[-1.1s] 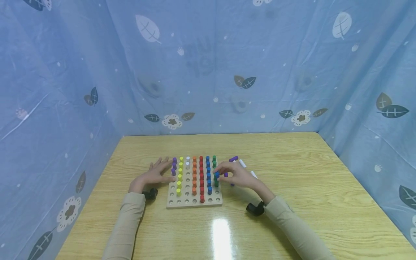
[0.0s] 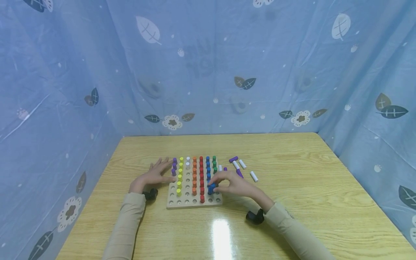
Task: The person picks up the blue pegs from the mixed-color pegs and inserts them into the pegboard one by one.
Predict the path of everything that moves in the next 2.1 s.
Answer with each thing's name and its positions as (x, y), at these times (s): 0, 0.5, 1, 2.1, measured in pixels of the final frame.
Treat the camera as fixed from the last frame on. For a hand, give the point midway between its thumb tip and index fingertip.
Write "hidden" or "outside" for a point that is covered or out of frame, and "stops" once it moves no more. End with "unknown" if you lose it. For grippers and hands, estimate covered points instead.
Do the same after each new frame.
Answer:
blue wooden peg: (213, 187) (211, 192) (211, 195) (210, 198)
right hand: (213, 190) (211, 196) stops

